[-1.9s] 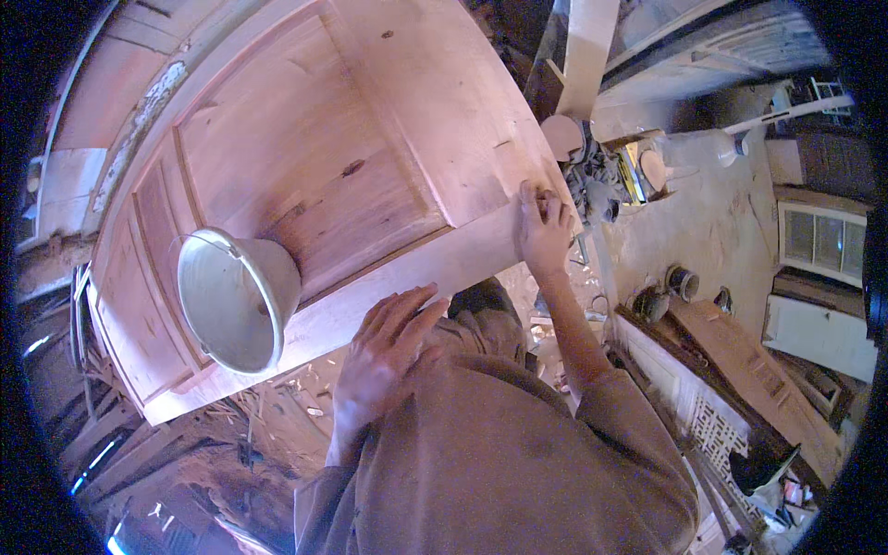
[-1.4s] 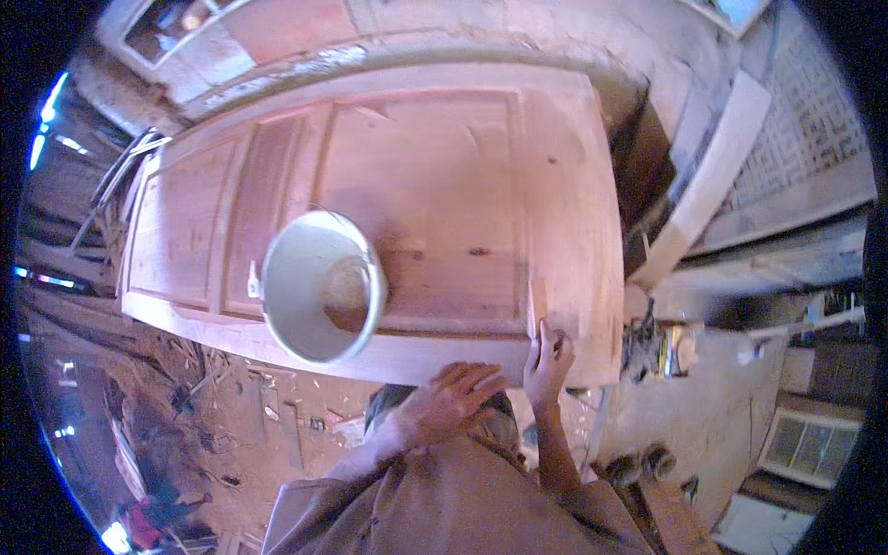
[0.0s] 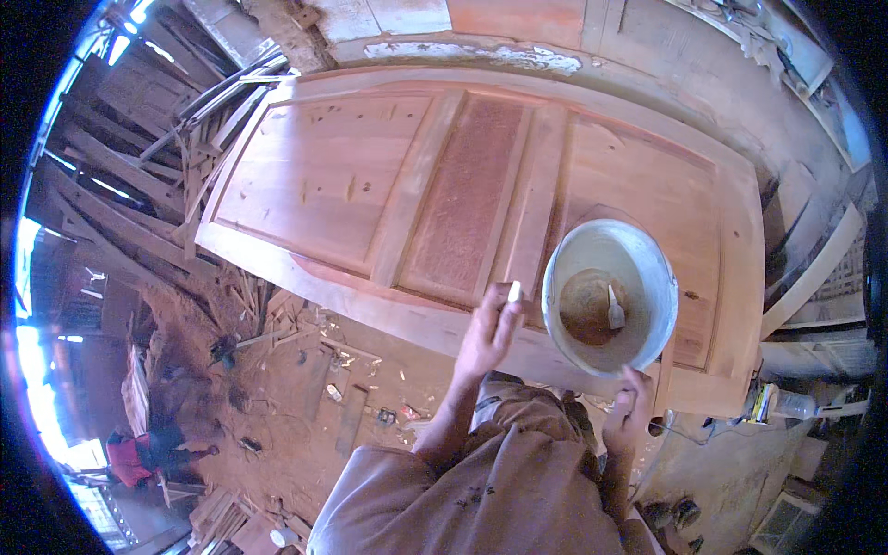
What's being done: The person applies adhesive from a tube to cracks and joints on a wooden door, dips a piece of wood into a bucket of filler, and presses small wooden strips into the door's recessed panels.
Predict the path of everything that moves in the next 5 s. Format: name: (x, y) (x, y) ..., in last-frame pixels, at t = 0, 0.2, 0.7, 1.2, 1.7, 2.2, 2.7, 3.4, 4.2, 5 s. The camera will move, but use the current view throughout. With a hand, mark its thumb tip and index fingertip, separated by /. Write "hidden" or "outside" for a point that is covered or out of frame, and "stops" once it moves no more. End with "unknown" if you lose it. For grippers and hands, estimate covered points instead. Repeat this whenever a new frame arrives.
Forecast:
small white glue bottle: (513, 294) (594, 356) (675, 408) (607, 440) (621, 430) (716, 397) (715, 395) (716, 395) (715, 393) (724, 394)
small white bottle cap: (538, 301) (573, 327) (653, 390) (558, 441) (442, 474) (417, 461) (413, 466) (414, 464) (416, 464) (433, 434)
left hand: (513, 302)/(515, 293) (589, 367)/(603, 360) (676, 389)/(677, 391) (577, 444)/(587, 454) (454, 482)/(456, 479) (441, 455)/(441, 458) (434, 458)/(439, 462) (433, 459)/(437, 460) (437, 458)/(441, 460) (457, 445)/(453, 443)
right hand: (628, 392)/(637, 366) (592, 397)/(593, 370) (668, 415)/(672, 403) (613, 449)/(607, 440) (626, 437)/(620, 427) (714, 400)/(713, 399) (716, 395)/(714, 398) (718, 395)/(715, 398) (717, 392)/(714, 394) (725, 396)/(722, 391)

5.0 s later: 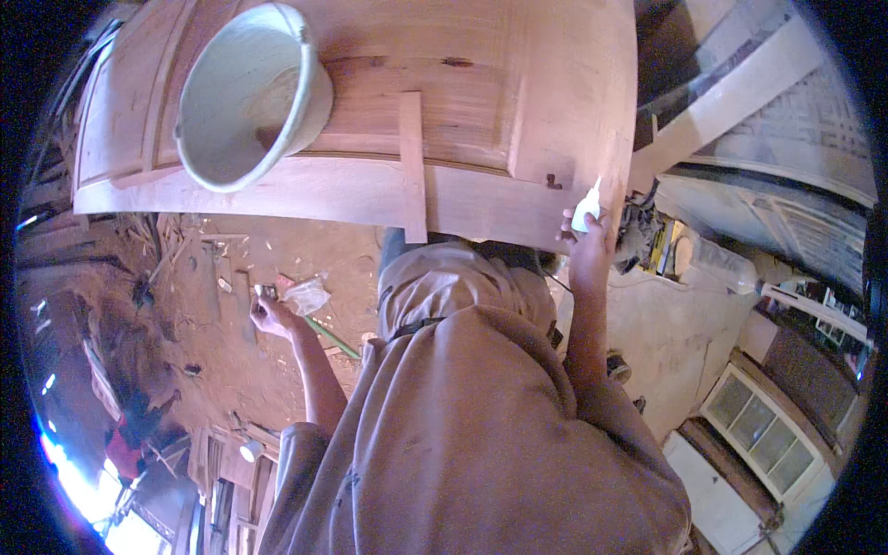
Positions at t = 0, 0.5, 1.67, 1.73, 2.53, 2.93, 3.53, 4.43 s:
small white glue bottle: (587, 211) (436, 234) (277, 318) (266, 324) (208, 342) (199, 317) (170, 294) hidden
small white bottle cap: (258, 290) (335, 256) (257, 320) (246, 325) (203, 342) (193, 322) (167, 298) hidden
left hand: (258, 295)/(260, 294) (326, 265)/(330, 261) (246, 327)/(246, 316) (237, 332)/(237, 320) (197, 345)/(201, 344) (185, 324)/(194, 322) (152, 306)/(164, 300) (110, 296)/(107, 292)
right hand: (586, 213)/(584, 206) (441, 240)/(439, 229) (278, 327)/(283, 312) (270, 332)/(273, 317) (209, 353)/(205, 337) (210, 325)/(191, 314) (165, 302)/(173, 288) (105, 290)/(121, 292)

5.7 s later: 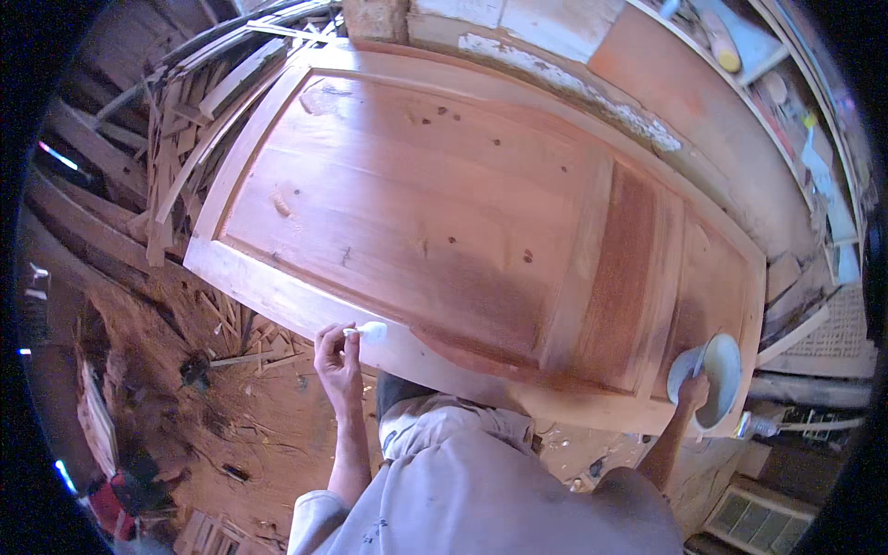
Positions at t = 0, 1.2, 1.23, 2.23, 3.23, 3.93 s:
white plastic bucket: (708, 380) (508, 164) stops
small white glue bottle: (369, 330) (199, 257) (198, 252) (219, 145) (251, 148) hidden
left hand: (353, 333)/(352, 325) (199, 262)/(197, 256) (199, 255)/(197, 249) (227, 159)/(226, 150) (252, 165)/(250, 147) (245, 153)/(242, 142)
right hand: (690, 370)/(704, 368) (323, 200)/(315, 178) (309, 204)/(298, 184) (303, 136)/(314, 119) (314, 73)/(320, 59) (291, 227)/(283, 208)

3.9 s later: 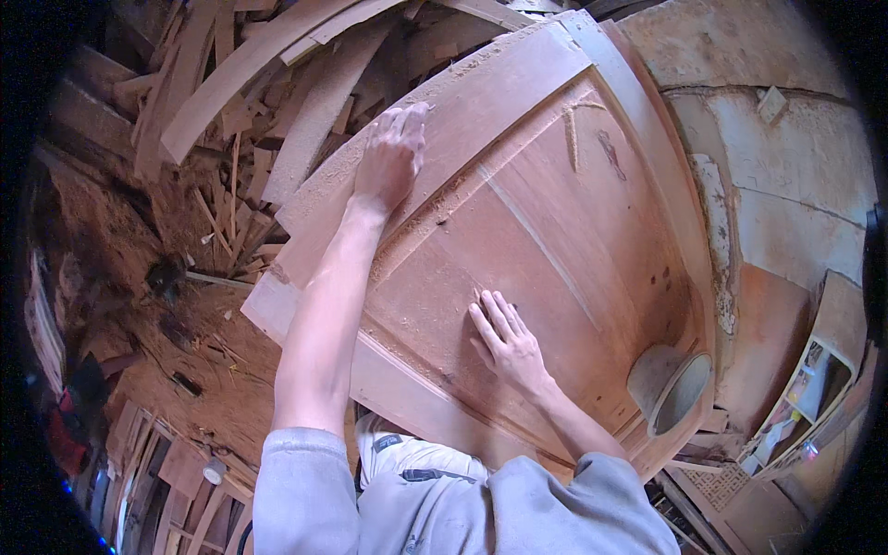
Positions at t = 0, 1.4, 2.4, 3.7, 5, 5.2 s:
right hand: (478, 337)/(475, 304) (582, 47)/(579, 40) (580, 164)/(574, 136) (577, 144)/(580, 125) (575, 34)/(569, 29) (566, 25)/(562, 19)

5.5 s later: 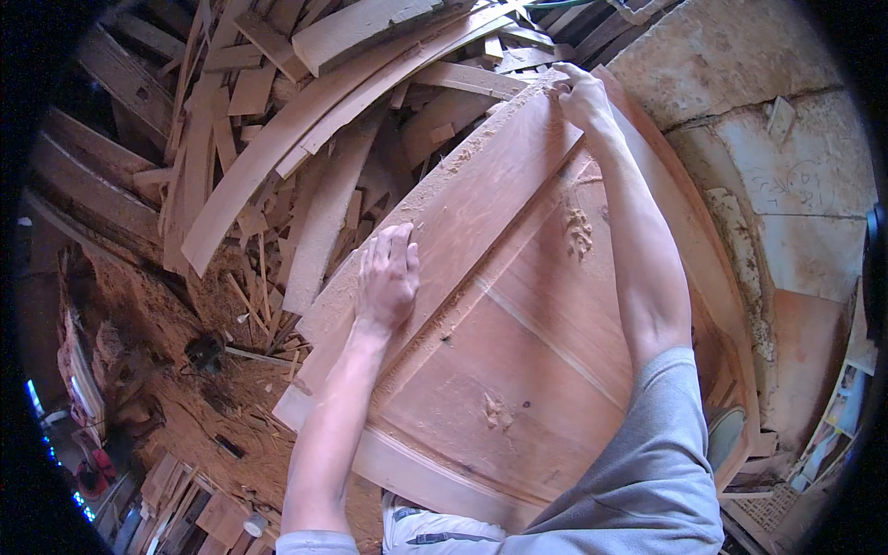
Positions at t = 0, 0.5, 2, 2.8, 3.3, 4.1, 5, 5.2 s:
thin flat wooden strip: hidden hidden hidden (677, 534) (677, 534) (671, 536) (598, 362) (581, 227)
left hand: (412, 247)/(408, 227) (414, 247)/(408, 226) (410, 246)/(411, 226) (356, 218)/(348, 201) (403, 483)/(403, 475) (518, 545)/(509, 542) (430, 294)/(415, 272) (440, 279)/(411, 248)
right hand: (563, 86)/(556, 68) (538, 120)/(588, 102) (530, 118)/(574, 98) (568, 526)/(568, 525) (628, 541)/(625, 539) (669, 532)/(670, 525) (587, 379)/(597, 354) (587, 268)/(596, 239)

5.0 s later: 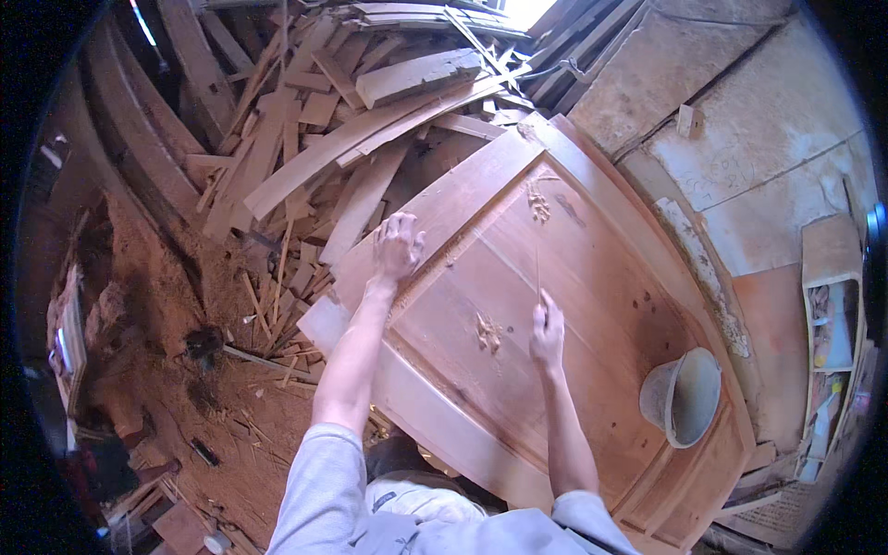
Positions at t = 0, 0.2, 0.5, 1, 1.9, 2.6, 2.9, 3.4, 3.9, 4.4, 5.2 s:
thin flat wooden strip: (540, 272) (522, 194) (504, 159) (516, 142) (533, 134) (540, 136) (529, 135) (524, 132) (527, 133) (529, 131) (555, 138)
right hand: (541, 310)/(547, 294) (534, 234)/(539, 212) (531, 197)/(528, 172) (539, 174)/(538, 158) (541, 158)/(546, 150) (551, 156)/(553, 145) (541, 157)/(542, 147) (536, 158)/(535, 144) (540, 155)/(540, 143) (536, 152)/(538, 141) (558, 165)/(561, 150)

